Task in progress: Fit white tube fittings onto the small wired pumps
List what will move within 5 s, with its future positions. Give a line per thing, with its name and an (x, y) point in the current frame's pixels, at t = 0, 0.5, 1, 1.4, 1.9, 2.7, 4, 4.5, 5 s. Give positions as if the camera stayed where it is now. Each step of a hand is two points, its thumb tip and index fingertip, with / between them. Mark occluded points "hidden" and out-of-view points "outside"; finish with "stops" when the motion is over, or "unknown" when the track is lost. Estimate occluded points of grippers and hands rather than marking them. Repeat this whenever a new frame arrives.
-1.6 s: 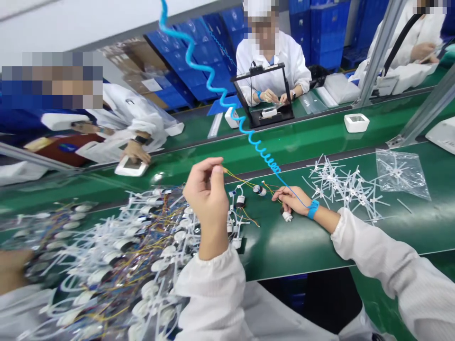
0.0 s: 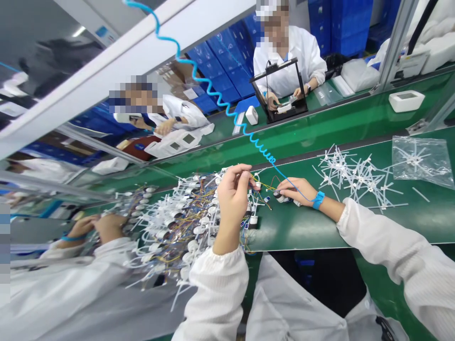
small white and black pump with yellow wires: (278, 192) (275, 188) (273, 185) (270, 191) (267, 195) (283, 206) (280, 195) (283, 191) (287, 200)
small white and black pump with yellow wires: (284, 199) (290, 198) (293, 204) (289, 200) hidden hidden hidden hidden hidden
tiny wired metal valve: (267, 199) (267, 196) (266, 201) (265, 204) (263, 209) (272, 213) (274, 206) stops
left hand: (250, 170)/(250, 169) (239, 167)/(237, 168) (232, 169)/(229, 170) (235, 171)/(232, 171) (244, 172)/(241, 172) (263, 183)/(263, 181) (265, 173)/(263, 174) (261, 173)/(262, 172) (258, 177)/(263, 173)
right hand: (279, 192)/(276, 194) (282, 197)/(276, 183) (287, 207)/(284, 201) (284, 204)/(284, 205) (278, 196)/(278, 203) (280, 197)/(274, 197) (281, 193)/(278, 192) (287, 185)/(281, 184) (281, 211)/(274, 208)

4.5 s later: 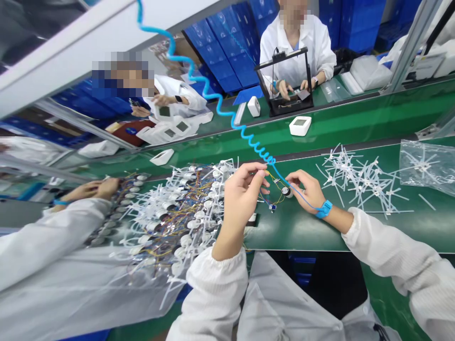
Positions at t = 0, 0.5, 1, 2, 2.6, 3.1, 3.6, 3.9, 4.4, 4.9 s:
small white and black pump with yellow wires: (287, 190) (291, 200) (296, 212) (298, 221) (289, 223) (290, 230) (282, 233) (273, 231) (276, 234) (283, 235)
white cross-shaped tube fitting: hidden hidden hidden hidden (335, 196) (302, 218) (294, 216) (286, 216) (289, 218) (291, 225)
white cross-shaped tube fitting: hidden hidden hidden hidden hidden (296, 210) (290, 211) (293, 212) (336, 197) (335, 199)
tiny wired metal valve: (273, 207) (274, 207) (277, 180) stops
left hand: (266, 170)/(266, 169) (263, 175)/(268, 170) (245, 240)/(251, 236) (300, 225)/(301, 217) (291, 225)/(291, 220) (297, 229)/(297, 228) (287, 228)/(292, 231) (279, 224)/(284, 228) (284, 229)/(286, 235) (291, 232)/(291, 240)
right hand: (291, 184)/(285, 182) (283, 211)/(275, 207) (296, 227)/(282, 221) (326, 205)/(321, 199) (339, 199)/(338, 191) (306, 225)/(306, 218) (307, 220)/(305, 216) (294, 217)/(291, 211) (337, 194)/(330, 190) (286, 232)/(286, 229)

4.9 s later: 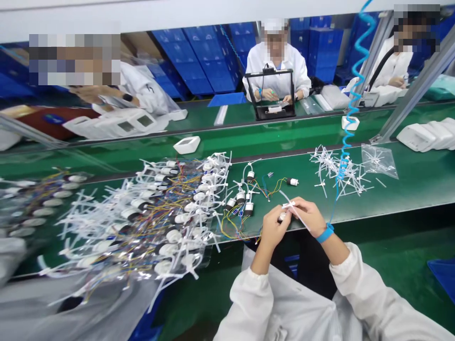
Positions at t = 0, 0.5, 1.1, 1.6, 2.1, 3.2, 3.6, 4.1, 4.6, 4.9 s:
small white and black pump with yellow wires: (282, 216) (288, 207) (285, 207) (286, 208) (287, 211) (288, 214) stops
white cross-shaped tube fitting: (290, 205) (300, 198) (304, 204) (303, 207) (303, 212) (304, 214) (308, 208) (307, 205) (300, 202) (296, 204)
left hand: (290, 211)/(289, 219) (291, 213)/(291, 207) (290, 214)/(291, 207) (292, 216)/(294, 204) (294, 219)/(297, 207) (296, 222)/(299, 208) (299, 219)/(298, 206) (283, 207)/(287, 198) (284, 206)/(284, 203) (284, 208)/(285, 206)
right hand: (288, 207)/(285, 209) (293, 203)/(295, 202) (292, 208)/(297, 208) (291, 208)/(297, 209) (292, 212)/(299, 214) (295, 215)/(294, 217) (309, 216)/(300, 195) (307, 207)/(303, 205) (296, 202)/(293, 202) (292, 204)/(288, 204)

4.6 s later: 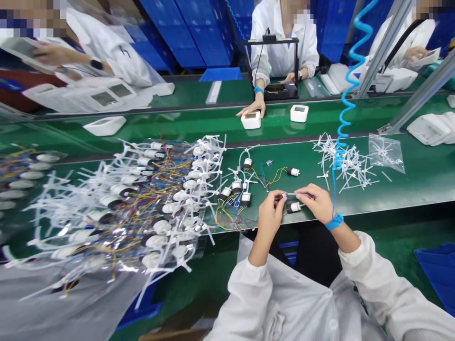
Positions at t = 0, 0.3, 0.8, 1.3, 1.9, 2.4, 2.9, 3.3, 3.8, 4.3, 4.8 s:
white cross-shaped tube fitting: (302, 194) (298, 197) (298, 197) (297, 198) (298, 200) (299, 203) (298, 202) (297, 204) (299, 204) (303, 200) (311, 212)
tiny wired metal valve: (282, 196) (282, 197) (285, 199) (285, 200) (286, 202) (287, 204) (286, 203) (285, 205) (287, 207) (289, 201) (296, 206)
left hand: (284, 198)/(285, 195) (284, 200)/(285, 198) (286, 201)/(287, 199) (288, 201)/(288, 200) (289, 203)/(289, 202) (289, 205)/(291, 205) (291, 205)/(291, 203) (288, 205)/(291, 205) (289, 206)/(291, 206) (293, 206)/(292, 195) (301, 217)/(299, 196)
right hand: (297, 194)/(294, 194) (294, 197)/(289, 196) (293, 198)/(290, 197) (292, 200)/(288, 200) (292, 201)/(290, 200) (292, 204)/(290, 205) (294, 201)/(290, 202) (292, 204)/(288, 206) (293, 205)/(292, 207) (295, 200)/(296, 202) (299, 218)/(294, 204)

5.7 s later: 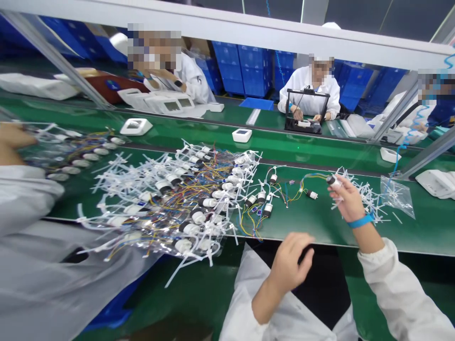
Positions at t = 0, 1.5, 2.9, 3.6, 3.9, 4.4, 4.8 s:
small white and black pump with yellow wires: (333, 182) (319, 179) stops
small white and black pump with yellow wires: (312, 194) (308, 202) (309, 219) (312, 221) (313, 222) stops
white cross-shaped tube fitting: (346, 189) (330, 186) stops
white cross-shaped tube fitting: hidden (342, 207) (333, 209) (329, 213) (331, 214) (329, 222) (331, 220)
tiny wired metal valve: (291, 182) (294, 200) stops
left hand: (308, 250)/(315, 240) (297, 222)/(296, 204) (312, 223)/(311, 217) (314, 225)/(314, 221) (316, 225)/(316, 224) (318, 228)/(318, 227) (320, 228)/(317, 228)
right hand: (332, 185)/(333, 176) (348, 210)/(342, 208) (326, 213)/(324, 213) (321, 218)/(318, 218) (321, 219)/(319, 220) (320, 221)/(318, 224) (324, 222)/(321, 224)

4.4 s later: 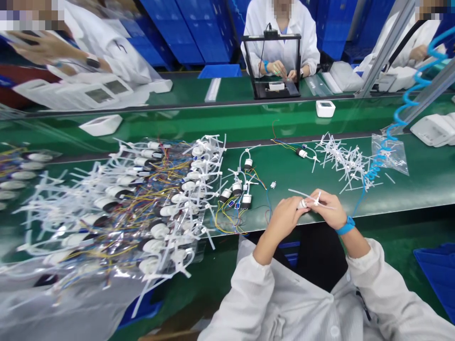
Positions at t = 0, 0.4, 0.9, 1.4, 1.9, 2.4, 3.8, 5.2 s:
small white and black pump with yellow wires: (301, 204) (303, 204) (304, 207) (302, 205) (300, 208) (293, 205) (292, 209) (292, 209)
white cross-shaped tube fitting: (316, 201) (318, 198) (316, 205) (318, 195) (315, 202) (308, 192) (304, 196) (302, 198)
tiny wired metal valve: (273, 185) (273, 185) (273, 185) (273, 185) (273, 185) (273, 185) (288, 199) (288, 199)
left hand: (306, 207)/(306, 206) (308, 208)/(306, 207) (309, 211)/(308, 208) (309, 208)/(306, 204) (309, 211)/(307, 205) (300, 208)/(297, 199) (287, 200)/(290, 200) (288, 201)/(290, 200)
right hand: (306, 203)/(305, 205) (310, 203)/(307, 204) (307, 207)/(308, 209) (310, 202)/(308, 200) (307, 206)/(308, 209) (309, 196)/(306, 186) (296, 196)/(292, 198) (295, 197)/(293, 199)

